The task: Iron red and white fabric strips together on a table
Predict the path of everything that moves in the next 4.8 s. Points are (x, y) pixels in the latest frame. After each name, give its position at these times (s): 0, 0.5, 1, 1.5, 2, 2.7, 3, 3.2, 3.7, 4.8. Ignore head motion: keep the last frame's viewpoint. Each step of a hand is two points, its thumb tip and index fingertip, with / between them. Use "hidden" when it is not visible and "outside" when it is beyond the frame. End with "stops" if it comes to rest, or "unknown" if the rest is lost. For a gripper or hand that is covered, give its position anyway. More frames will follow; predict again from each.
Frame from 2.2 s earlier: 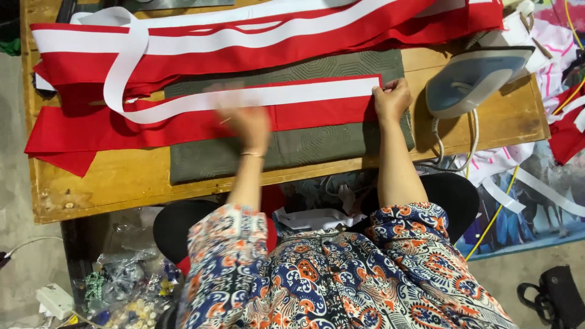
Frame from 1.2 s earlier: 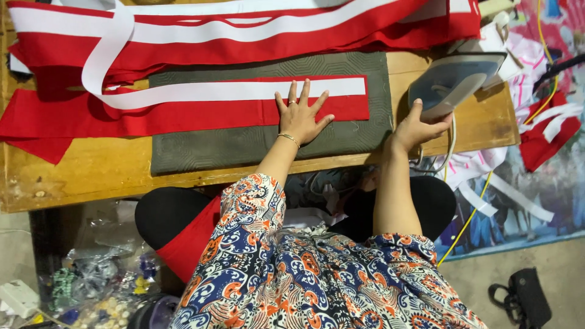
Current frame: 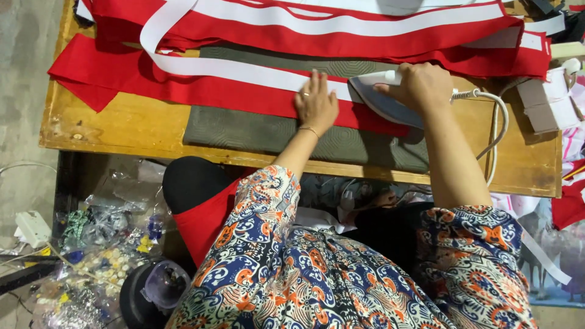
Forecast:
blue and white clothes iron: (395, 97) (335, 95) (395, 109) (360, 104) (421, 114) (300, 98) (289, 97) (294, 91) (411, 118) (373, 110)
left hand: (331, 95)/(323, 73) (245, 84)/(230, 78) (245, 84)/(223, 76) (244, 85)/(220, 80) (238, 83)/(222, 80) (230, 88)/(222, 83) (228, 89)/(221, 84) (229, 89)/(222, 84) (225, 89)/(222, 84) (241, 85)/(225, 77)
right hand: (378, 91)/(402, 79) (318, 93)/(338, 77) (378, 100)/(410, 95) (345, 98)/(375, 87) (403, 105)/(435, 97) (285, 96)/(307, 78) (275, 96)/(294, 74) (278, 91)/(301, 74) (394, 109)/(426, 100) (354, 106)/(381, 93)

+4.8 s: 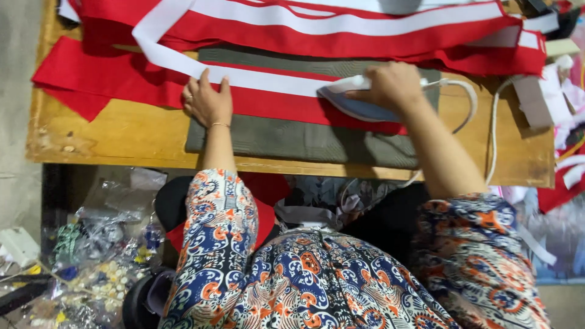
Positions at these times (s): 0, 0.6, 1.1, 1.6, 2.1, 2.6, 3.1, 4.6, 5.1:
blue and white clothes iron: (362, 98) (405, 99) (364, 97) (354, 101) (419, 107) (322, 85) (259, 80) (371, 95) (262, 89)
left hand: (226, 78)/(208, 70) (227, 80)/(212, 74) (226, 78)/(211, 73) (227, 76)/(212, 71) (228, 77)/(213, 72) (226, 80)/(206, 74) (205, 80)/(203, 77) (219, 83)/(209, 73) (212, 85)/(199, 74)
right hand: (343, 94)/(369, 80) (391, 96)/(420, 84) (346, 94)/(370, 80) (332, 101)/(357, 90) (408, 103)/(433, 92) (302, 85)/(328, 70) (238, 77)/(263, 66) (353, 93)/(383, 79) (243, 85)/(268, 69)

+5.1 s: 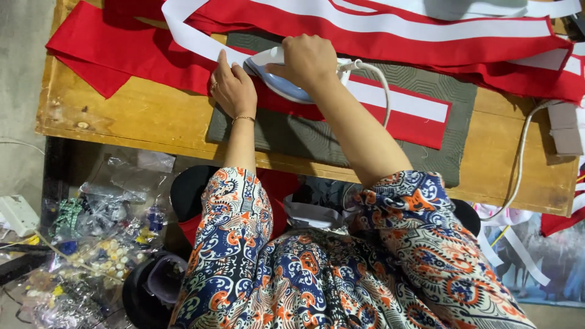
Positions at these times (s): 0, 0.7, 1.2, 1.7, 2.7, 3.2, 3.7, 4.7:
blue and white clothes iron: (285, 75) (447, 117) (398, 102) (416, 107) (343, 93) (269, 75) (285, 72) (357, 89)
left hand: (233, 65)/(221, 51) (249, 61)/(238, 53) (251, 62)/(236, 48) (250, 65)/(238, 55) (234, 72)/(223, 54) (228, 72)/(219, 57) (230, 69)/(219, 55) (245, 62)/(245, 54)
right hand: (267, 68)/(294, 56) (434, 110)/(468, 101) (383, 99)/(413, 89) (403, 103)/(438, 94) (321, 83)/(351, 70) (250, 67)/(278, 53) (267, 64)/(295, 51) (341, 87)/(371, 71)

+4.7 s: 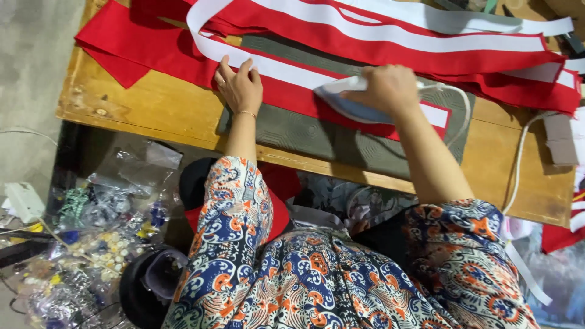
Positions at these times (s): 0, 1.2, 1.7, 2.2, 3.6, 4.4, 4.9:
blue and white clothes iron: (356, 99) (427, 119) (309, 85) (426, 123) (411, 117) (283, 72) (400, 109)
long white fabric strip: (261, 65) (261, 65) (252, 67) (261, 66) (257, 69) (245, 65) (251, 64)
left hand: (252, 70)/(252, 63) (251, 68)/(248, 65) (239, 65)/(217, 61) (234, 51)/(235, 53) (229, 43)/(233, 47) (219, 41)/(225, 40) (230, 41)/(234, 42)
right hand: (342, 96)/(370, 83) (414, 113)/(441, 106) (291, 79)/(317, 71) (414, 112)/(446, 109) (401, 110)/(432, 103) (263, 63)/(291, 56) (386, 101)/(417, 96)

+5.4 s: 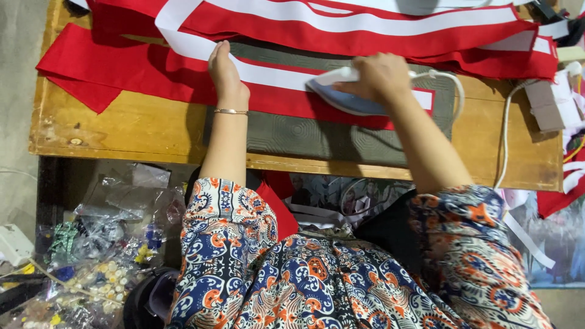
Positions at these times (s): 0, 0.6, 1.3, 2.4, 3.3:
blue and white clothes iron: (349, 90) (368, 90) (353, 88) (412, 105) (346, 88)
right hand: (333, 88)/(361, 73) (350, 84)/(382, 77) (336, 85)/(365, 69) (401, 101)/(435, 91) (329, 83)/(357, 74)

